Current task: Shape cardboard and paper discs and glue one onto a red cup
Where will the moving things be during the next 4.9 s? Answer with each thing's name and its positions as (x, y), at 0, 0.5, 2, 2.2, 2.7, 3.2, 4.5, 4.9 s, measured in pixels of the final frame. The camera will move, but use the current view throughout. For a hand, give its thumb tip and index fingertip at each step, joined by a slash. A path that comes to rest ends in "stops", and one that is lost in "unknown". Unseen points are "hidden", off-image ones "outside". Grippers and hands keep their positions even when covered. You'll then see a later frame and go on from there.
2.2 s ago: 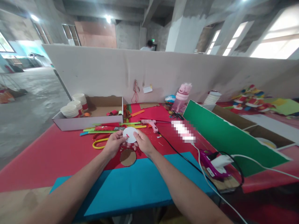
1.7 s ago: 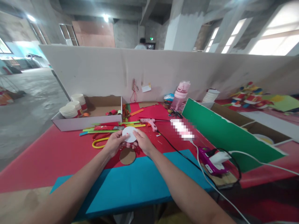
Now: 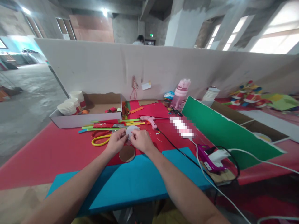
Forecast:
left hand: (131, 136)/(131, 135) (127, 133)/(128, 130) (125, 131)/(126, 134) (123, 129)/(124, 129) (127, 132)/(127, 121) (128, 135)/(129, 125) (127, 136)/(129, 126) (122, 134)/(127, 128)
right hand: (132, 135)/(133, 139) (140, 128)/(136, 126) (129, 134)/(126, 131) (129, 134)/(128, 131) (132, 134)/(128, 131) (131, 136)/(128, 133) (131, 136)/(128, 131) (130, 137)/(127, 134)

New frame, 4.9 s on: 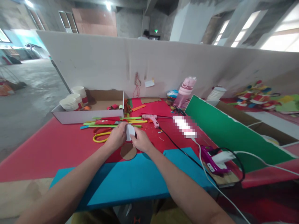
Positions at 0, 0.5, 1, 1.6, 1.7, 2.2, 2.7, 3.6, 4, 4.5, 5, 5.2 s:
white-faced cardboard disc: (130, 132) (130, 127) (129, 128) (130, 128) (131, 127) (131, 126) (134, 130) (131, 134) (131, 131) stops
left hand: (123, 132)/(129, 125) (127, 128)/(128, 126) (128, 130)/(130, 131) (124, 129)/(125, 130) (123, 127)/(124, 129) (123, 124)/(120, 127) (130, 129)/(130, 130) (129, 130)/(130, 130) (129, 131)/(128, 129) (130, 133)/(127, 132) (132, 132)/(131, 129) (131, 133)/(132, 128)
right hand: (131, 135)/(128, 132) (132, 131)/(129, 130) (130, 133)/(128, 131) (131, 133)/(128, 130) (132, 132)/(130, 129) (135, 127)/(131, 125) (130, 130)/(132, 127) (130, 136)/(130, 128) (134, 127)/(133, 129) (135, 127)/(133, 129) unknown

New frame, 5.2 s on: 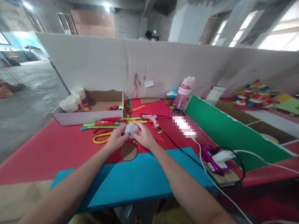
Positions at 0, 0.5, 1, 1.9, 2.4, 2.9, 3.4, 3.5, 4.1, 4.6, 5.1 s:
left hand: (131, 133)/(132, 128) (131, 137)/(136, 130) (133, 140)/(138, 129) (134, 139)/(138, 128) (131, 133)/(129, 133) (130, 135)/(130, 133) (132, 135)/(131, 133) (134, 134)/(132, 133) (133, 132)/(130, 131) (133, 131)/(130, 130) (131, 131)/(130, 129)
right hand: (133, 133)/(133, 123) (132, 135)/(134, 131) (138, 136)/(135, 131) (138, 134)/(135, 130) (132, 130)/(132, 130) (133, 132)/(132, 132) (133, 132)/(133, 132) (133, 132)/(133, 132) (133, 132)/(134, 132) (133, 130)/(135, 131) (134, 128)/(136, 128)

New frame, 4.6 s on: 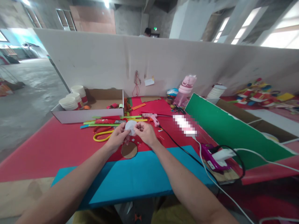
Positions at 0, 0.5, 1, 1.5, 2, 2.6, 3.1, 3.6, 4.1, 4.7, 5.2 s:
left hand: (133, 129)/(131, 129) (131, 129)/(131, 127) (129, 127)/(128, 125) (131, 132)/(129, 133) (131, 135)/(131, 135) (133, 132)/(131, 132) (127, 127)/(128, 126) (129, 130)/(129, 130) (134, 133)/(131, 135) (130, 130)/(131, 128) (128, 128)/(129, 127)
right hand: (134, 129)/(135, 129) (135, 126)/(137, 126) (139, 124)/(137, 121) (131, 127)/(133, 133) (135, 132)/(135, 135) (136, 133)/(136, 136) (142, 125)/(140, 128) (132, 129)/(134, 132) (136, 130)/(136, 134) (137, 130)/(138, 134) (133, 128)/(133, 128)

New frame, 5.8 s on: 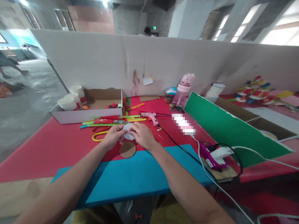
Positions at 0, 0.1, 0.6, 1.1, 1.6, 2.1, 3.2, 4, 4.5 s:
white-faced cardboard disc: (129, 131) (129, 131) (130, 130) (128, 130) (128, 129) (127, 125) (129, 131) (136, 122) (138, 124)
left hand: (129, 131)/(129, 132) (129, 130)/(128, 132) (129, 128)/(129, 129) (127, 127)/(129, 125) (125, 126)/(125, 129) (127, 127)/(129, 125) (129, 132)/(131, 132) (131, 137)/(131, 134) (128, 142)/(127, 138)
right hand: (129, 132)/(129, 133) (129, 132)/(129, 132) (133, 129)/(131, 130) (136, 125)/(134, 127) (135, 123)/(135, 125) (134, 124)/(135, 123) (129, 131)/(130, 132) (138, 121)/(139, 124) (141, 122)/(142, 121)

